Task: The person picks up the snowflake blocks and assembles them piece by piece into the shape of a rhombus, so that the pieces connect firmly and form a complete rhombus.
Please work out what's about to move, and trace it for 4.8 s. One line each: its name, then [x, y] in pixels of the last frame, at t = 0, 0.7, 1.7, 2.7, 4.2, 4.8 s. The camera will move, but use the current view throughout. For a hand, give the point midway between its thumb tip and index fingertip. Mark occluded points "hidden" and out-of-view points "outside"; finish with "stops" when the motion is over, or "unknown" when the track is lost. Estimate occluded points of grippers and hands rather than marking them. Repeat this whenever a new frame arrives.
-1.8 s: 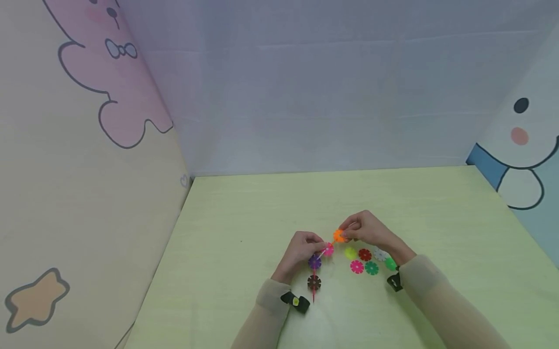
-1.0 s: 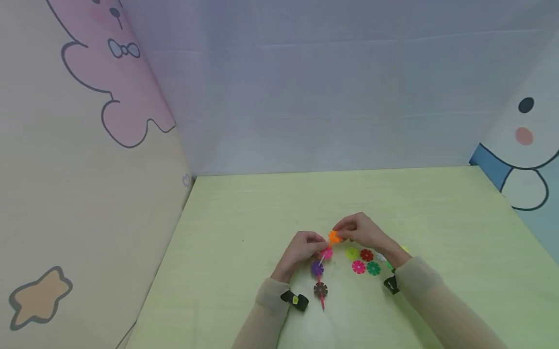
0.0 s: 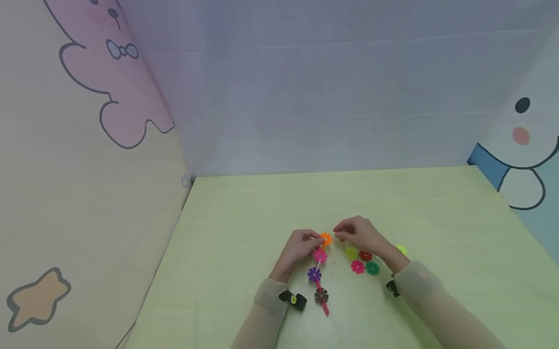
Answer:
yellow snowflake block: [352, 254] [352, 254] [351, 252] [350, 251] [347, 244] [339, 243]
right hand: [333, 234] [343, 248] [347, 252] [348, 252] [346, 243] [339, 245]

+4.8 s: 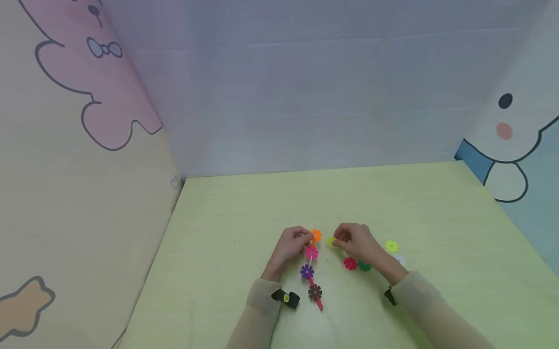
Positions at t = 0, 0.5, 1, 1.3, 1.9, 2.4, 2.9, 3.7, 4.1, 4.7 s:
yellow snowflake block: [331, 241] [327, 241] [324, 241] stops
right hand: [331, 243] [328, 244] [326, 245] [325, 246] stops

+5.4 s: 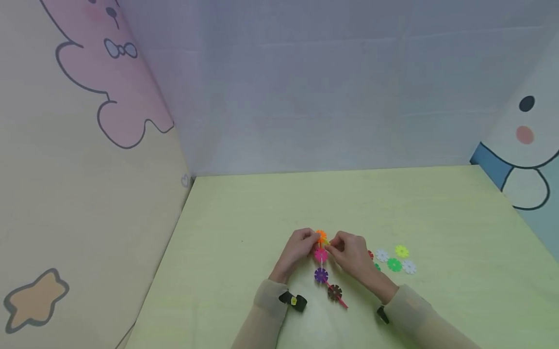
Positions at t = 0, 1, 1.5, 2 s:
right hand: [326, 249] [345, 252] [358, 257] [366, 256]

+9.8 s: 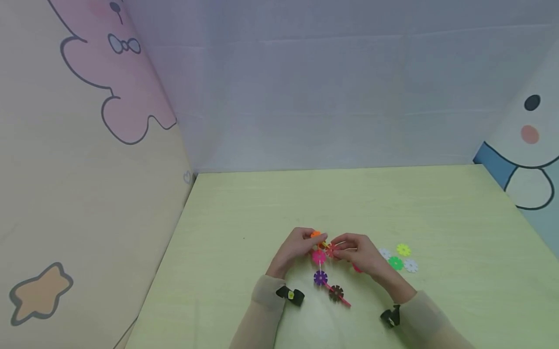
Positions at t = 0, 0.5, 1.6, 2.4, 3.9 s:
multicolored snowflake block chain: [320, 266] [320, 271] [325, 276] stops
yellow snowflake block: [324, 245] [320, 249] [320, 256] stops
yellow snowflake block: [404, 250] [404, 250] [404, 250] hidden [359, 247]
left hand: [322, 241] [320, 245] [323, 253] stops
right hand: [332, 248] [329, 252] [337, 247] [395, 246] [359, 247]

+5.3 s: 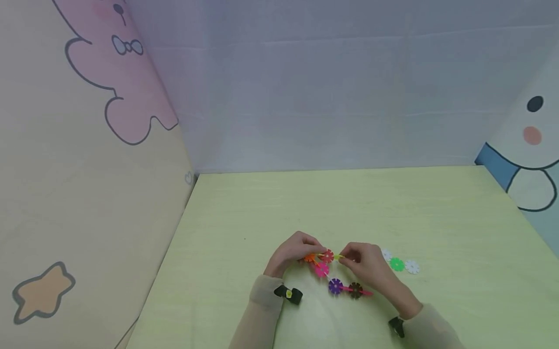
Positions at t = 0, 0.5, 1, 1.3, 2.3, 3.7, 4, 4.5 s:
right hand: [338, 261] [337, 262] [337, 262] [336, 262] [334, 260] [332, 257] [330, 257] [350, 248]

